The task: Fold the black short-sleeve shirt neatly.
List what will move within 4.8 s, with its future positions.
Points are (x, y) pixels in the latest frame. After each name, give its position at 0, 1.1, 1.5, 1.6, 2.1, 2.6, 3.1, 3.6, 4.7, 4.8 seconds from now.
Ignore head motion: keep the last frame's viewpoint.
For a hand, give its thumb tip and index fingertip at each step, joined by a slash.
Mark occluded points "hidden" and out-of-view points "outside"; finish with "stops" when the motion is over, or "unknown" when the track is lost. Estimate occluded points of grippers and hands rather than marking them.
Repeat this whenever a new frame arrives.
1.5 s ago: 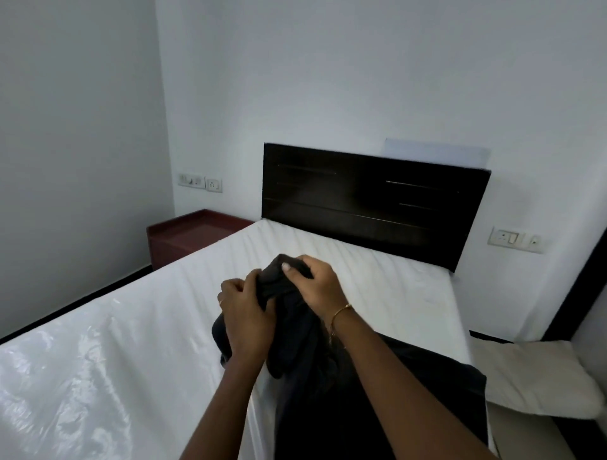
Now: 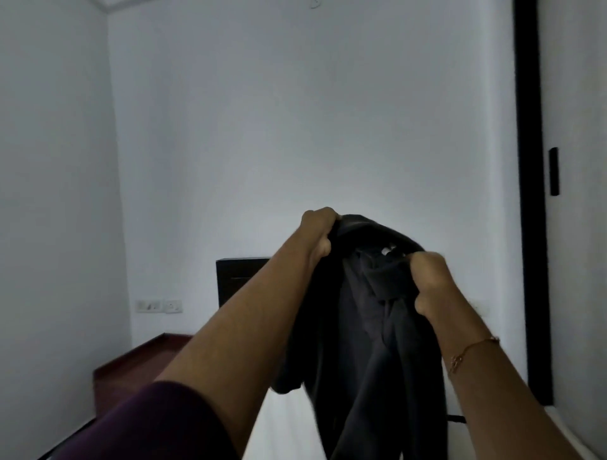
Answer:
black short-sleeve shirt: (372, 341) outside outside outside outside outside outside outside outside outside
left hand: (332, 221)/(333, 222) outside outside outside outside outside outside outside outside outside
right hand: (391, 269)/(382, 264) outside outside outside outside outside outside outside outside outside

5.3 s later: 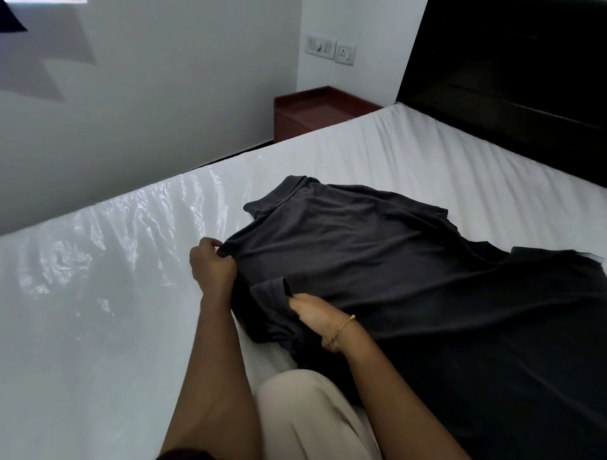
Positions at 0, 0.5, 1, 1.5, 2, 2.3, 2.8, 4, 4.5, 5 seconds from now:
black short-sleeve shirt: (436, 304) (431, 305) (431, 296) (424, 293) (450, 308) (439, 310) (415, 302) (404, 288) (408, 291) (408, 283)
left hand: (222, 261)/(213, 253) (259, 263)/(246, 276) (226, 255)/(226, 269) (217, 248)/(218, 255) (312, 260)/(310, 252) (334, 315)/(353, 311) (327, 311)/(338, 308) (357, 303)/(350, 305) (382, 321)/(369, 318) (387, 275)/(376, 277)
right hand: (263, 291)/(254, 309) (282, 269)/(275, 266) (309, 244)/(323, 258) (319, 243)/(327, 242) (361, 276)/(366, 295) (345, 352)/(360, 341) (384, 350)/(385, 361) (578, 416)/(594, 400) (458, 384)/(474, 375) (587, 414)/(578, 401)

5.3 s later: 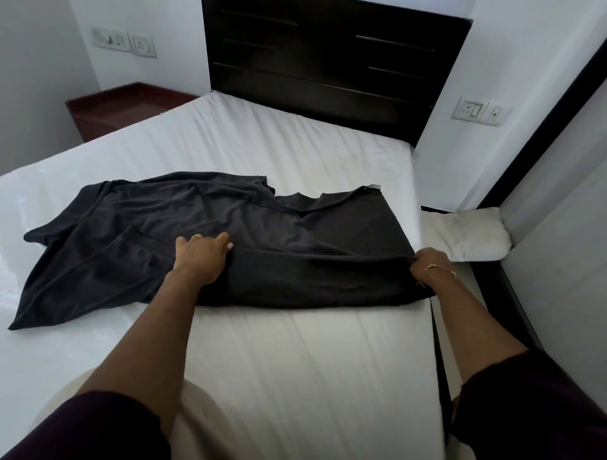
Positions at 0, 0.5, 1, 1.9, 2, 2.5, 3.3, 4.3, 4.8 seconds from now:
black short-sleeve shirt: (242, 245) (235, 243) (235, 241) (236, 237) (240, 240) (250, 234) (257, 251) (281, 260) (285, 256)
left hand: (218, 242)/(209, 248) (211, 241)/(204, 250) (218, 239)/(203, 248) (263, 290)/(249, 277) (265, 298)/(251, 281) (254, 272)/(256, 266) (210, 244)/(212, 247) (110, 223)/(91, 235) (86, 273)/(84, 270)
right hand: (409, 270)/(408, 264) (417, 260)/(418, 264) (410, 255)/(412, 257) (402, 273)/(416, 291) (407, 278)/(419, 295) (419, 291)/(423, 282) (282, 256)/(284, 250) (196, 228)/(195, 219) (145, 267)/(150, 238)

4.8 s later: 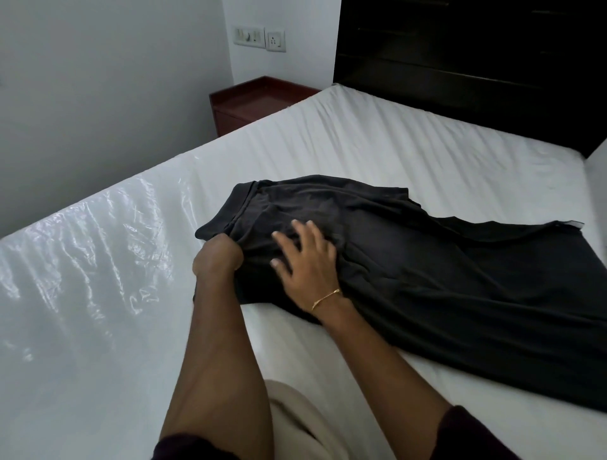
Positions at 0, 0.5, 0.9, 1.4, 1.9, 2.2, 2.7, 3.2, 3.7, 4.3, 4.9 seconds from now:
black short-sleeve shirt: (403, 275) (403, 267) (404, 268) (393, 271) (388, 269) (389, 267) (407, 268) (410, 264) (387, 277) (385, 273) (390, 276)
left hand: (215, 254)/(212, 251) (198, 300)/(194, 295) (179, 271)/(189, 276) (197, 297)/(187, 300) (189, 299)/(189, 298) (185, 293)/(187, 295) (185, 288)/(185, 293) (183, 287)/(185, 290) (271, 234)/(258, 232) (319, 275)/(331, 263) (366, 275)/(357, 263)
right hand: (263, 259)/(271, 231) (275, 312)/(274, 302) (278, 312)/(270, 300) (265, 246)/(264, 232) (270, 221)/(278, 211) (277, 206)/(286, 194) (312, 222)/(328, 233) (330, 235)/(338, 233) (390, 246)/(388, 250) (389, 284)/(392, 290) (428, 284)/(442, 272)

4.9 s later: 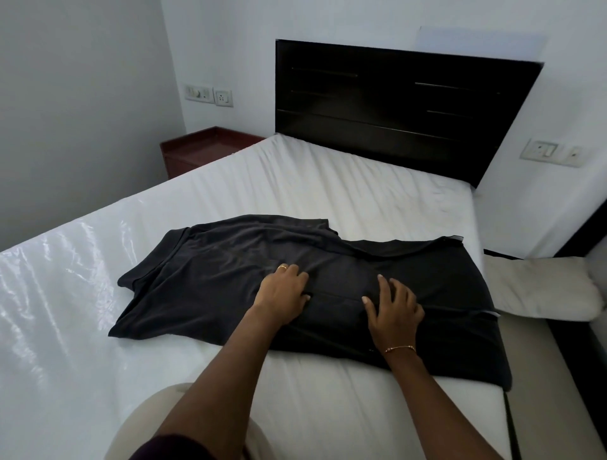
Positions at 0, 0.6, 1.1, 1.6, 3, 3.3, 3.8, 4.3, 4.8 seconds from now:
black short-sleeve shirt: (322, 294) (307, 306) (309, 309) (300, 283) (272, 309) (277, 307) (297, 307) (304, 302) (315, 300)
left hand: (298, 295)/(291, 284) (262, 263)/(257, 257) (257, 270)/(244, 255) (228, 216)/(249, 231) (210, 283)/(216, 277) (203, 288)/(210, 285) (192, 295)/(195, 289) (233, 263)/(245, 258) (235, 269)/(261, 265)
right hand: (356, 298)/(369, 287) (303, 253)/(307, 242) (313, 229)/(313, 222) (253, 169)/(246, 158) (217, 223)/(213, 222) (219, 226)/(208, 227) (277, 242)/(263, 239) (278, 256)/(267, 248) (249, 303)/(253, 292)

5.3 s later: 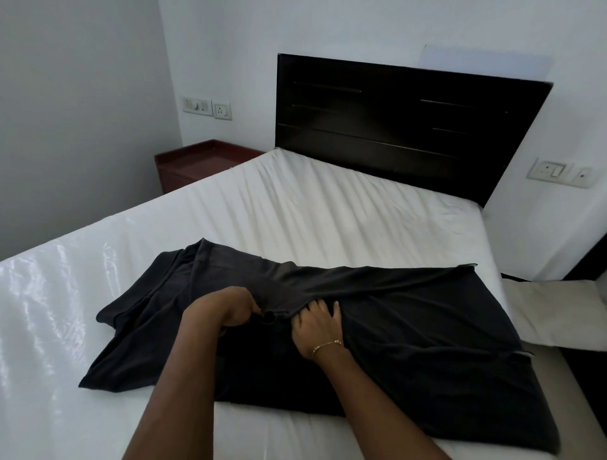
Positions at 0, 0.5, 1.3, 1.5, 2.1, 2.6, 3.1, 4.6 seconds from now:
left hand: (231, 317)/(248, 315) (246, 323)/(244, 326) (288, 307)/(285, 287) (289, 306)/(285, 286) (290, 304)/(287, 283) (289, 300)/(283, 290) (286, 314)/(297, 291) (339, 330)/(346, 310)
right hand: (284, 316)/(286, 312) (311, 287)/(316, 280) unknown

